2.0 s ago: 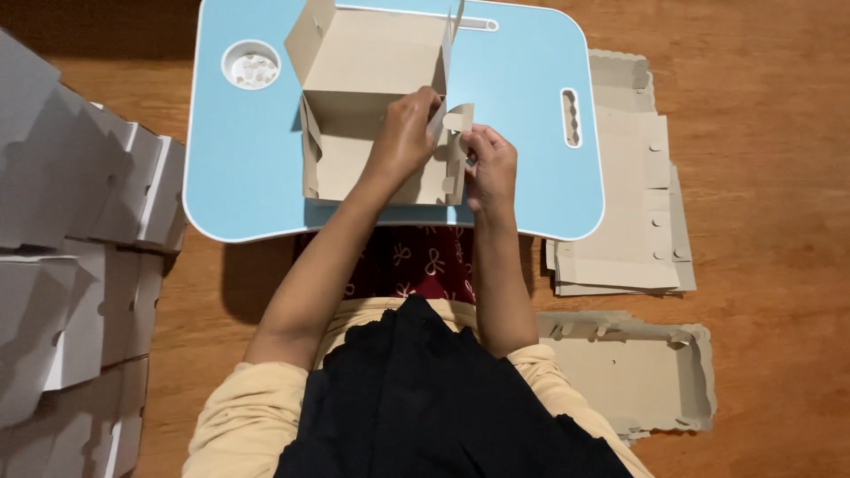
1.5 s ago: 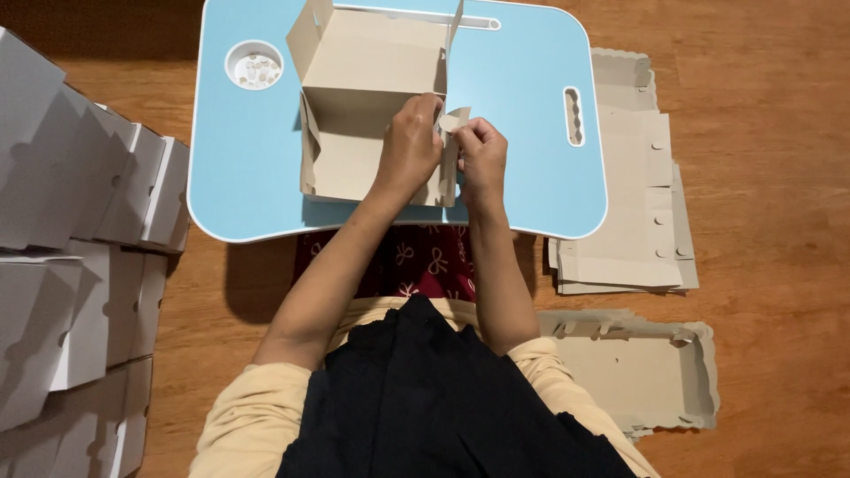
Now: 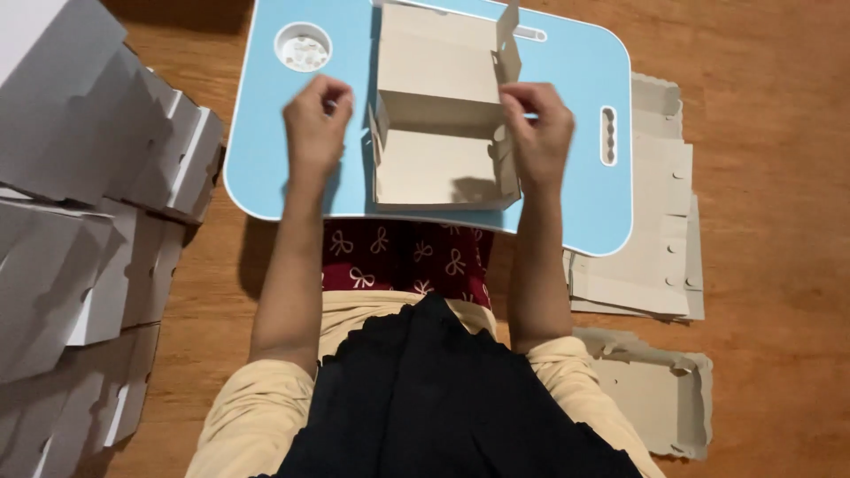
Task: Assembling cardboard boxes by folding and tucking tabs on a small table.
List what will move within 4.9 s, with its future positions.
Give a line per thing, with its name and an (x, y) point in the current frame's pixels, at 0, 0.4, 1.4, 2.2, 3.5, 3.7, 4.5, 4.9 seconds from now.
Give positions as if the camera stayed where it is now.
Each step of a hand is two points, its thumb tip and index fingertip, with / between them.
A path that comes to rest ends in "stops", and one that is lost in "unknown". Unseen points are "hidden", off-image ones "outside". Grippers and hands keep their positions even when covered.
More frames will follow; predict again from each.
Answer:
white cardboard box with hinged lid: (442, 113) (447, 118) (476, 127) (474, 125) (480, 127) (478, 122) (459, 117) (455, 120)
left hand: (348, 97)/(352, 96) (376, 124)/(370, 140) (414, 144)/(414, 152) (412, 141)/(413, 146) (424, 140)/(421, 146) (428, 138)/(421, 146) (395, 125)/(390, 125) (388, 44)/(373, 53)
right hand: (504, 99)/(499, 94) (397, 115)/(408, 130) (441, 148)/(439, 121) (435, 145)/(431, 123) (443, 142)/(440, 124) (435, 141)/(432, 125) (514, 131)/(518, 90) (565, 58)/(555, 65)

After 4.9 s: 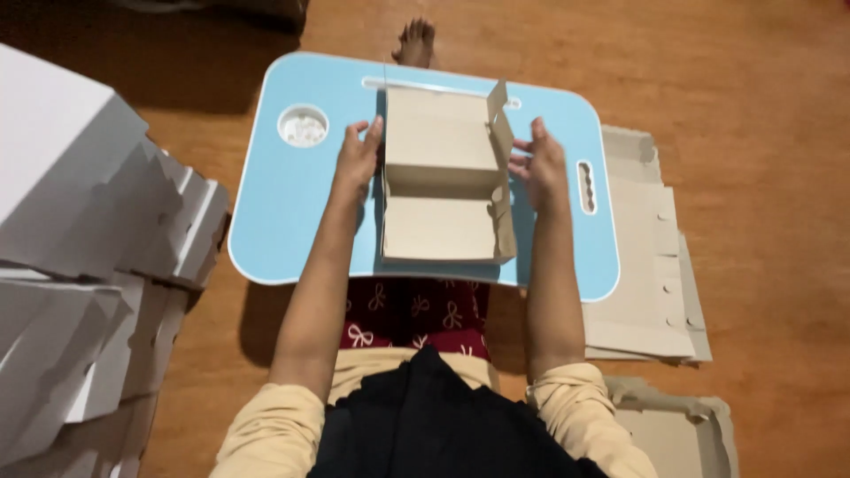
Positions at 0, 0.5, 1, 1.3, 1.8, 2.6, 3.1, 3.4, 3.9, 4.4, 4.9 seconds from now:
white cardboard box with hinged lid: (444, 177) (465, 171) (457, 207) (452, 210) (444, 203) (435, 169) (436, 158) (433, 160) (422, 169) (459, 202) (470, 200)
left hand: (379, 116)/(366, 123) (391, 147)/(372, 85) (554, 298)/(524, 254) (551, 263)/(538, 252) (511, 227)/(518, 228) (487, 200)/(502, 195) (490, 189)/(493, 180) (488, 189)/(490, 186) (494, 200)/(505, 189) (451, 254)/(456, 239) (445, 236)/(394, 185)
right hand: (539, 119)/(532, 124) (524, 155)/(545, 126) (513, 216)/(528, 190) (512, 270)/(520, 204) (527, 219)/(530, 212) (518, 202)/(517, 193) (504, 188)/(508, 191) (498, 190)/(502, 188) (498, 197)/(506, 193) (543, 172)/(548, 171) (550, 173)/(566, 166)

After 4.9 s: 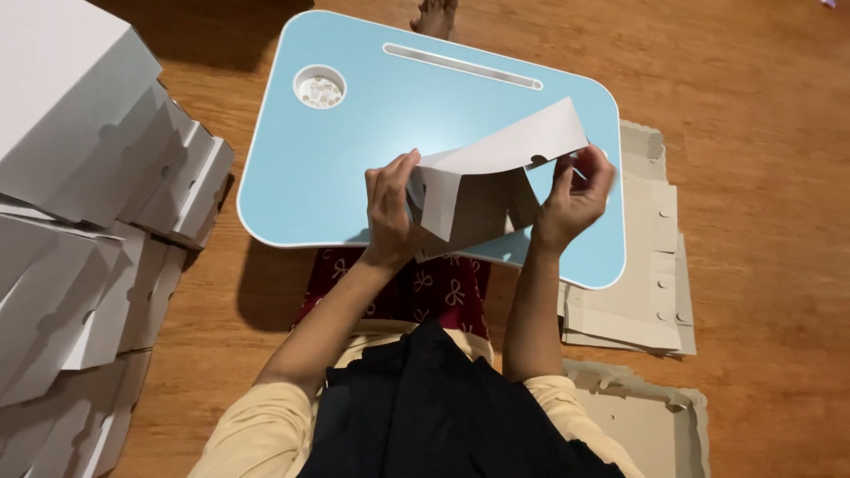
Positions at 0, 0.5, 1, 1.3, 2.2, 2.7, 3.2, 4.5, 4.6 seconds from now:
white cardboard box with hinged lid: (486, 177) (488, 172) (508, 180) (512, 176) (513, 171) (513, 169) (510, 171) (509, 182) (503, 184)
left hand: (458, 212)/(412, 155) (445, 192)/(443, 155) (458, 201)/(451, 193) (447, 195)/(449, 192) (459, 193)/(460, 191) (460, 191)/(458, 193) (455, 190)/(453, 192) (446, 190)/(445, 179) (436, 185)/(438, 177)
right hand: (569, 156)/(586, 150) (489, 210)/(484, 208) (473, 203)/(477, 206) (471, 202)/(468, 212) (479, 198)/(473, 207) (476, 199)/(474, 207) (491, 198)/(481, 212) (455, 188)/(452, 167) (449, 187)/(448, 168)

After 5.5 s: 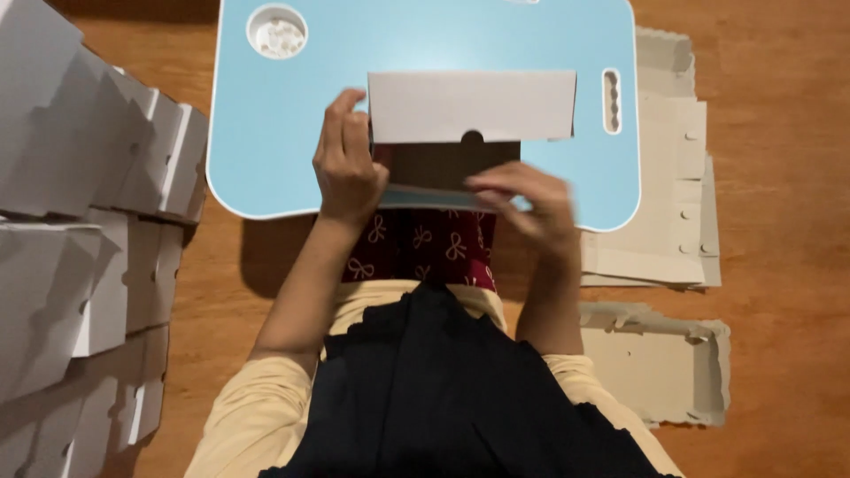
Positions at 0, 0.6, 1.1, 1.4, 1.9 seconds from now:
white cardboard box with hinged lid: (460, 133) (445, 105) (442, 93) (439, 131) (438, 140)
left hand: (350, 127)/(366, 124) (379, 113)/(343, 44) (327, 90)/(348, 35) (340, 124)/(364, 81) (375, 154)/(360, 101)
right hand: (486, 188)/(479, 178) (525, 96)/(518, 75) (519, 79)/(506, 76) (509, 107)/(498, 70) (523, 139)/(524, 96)

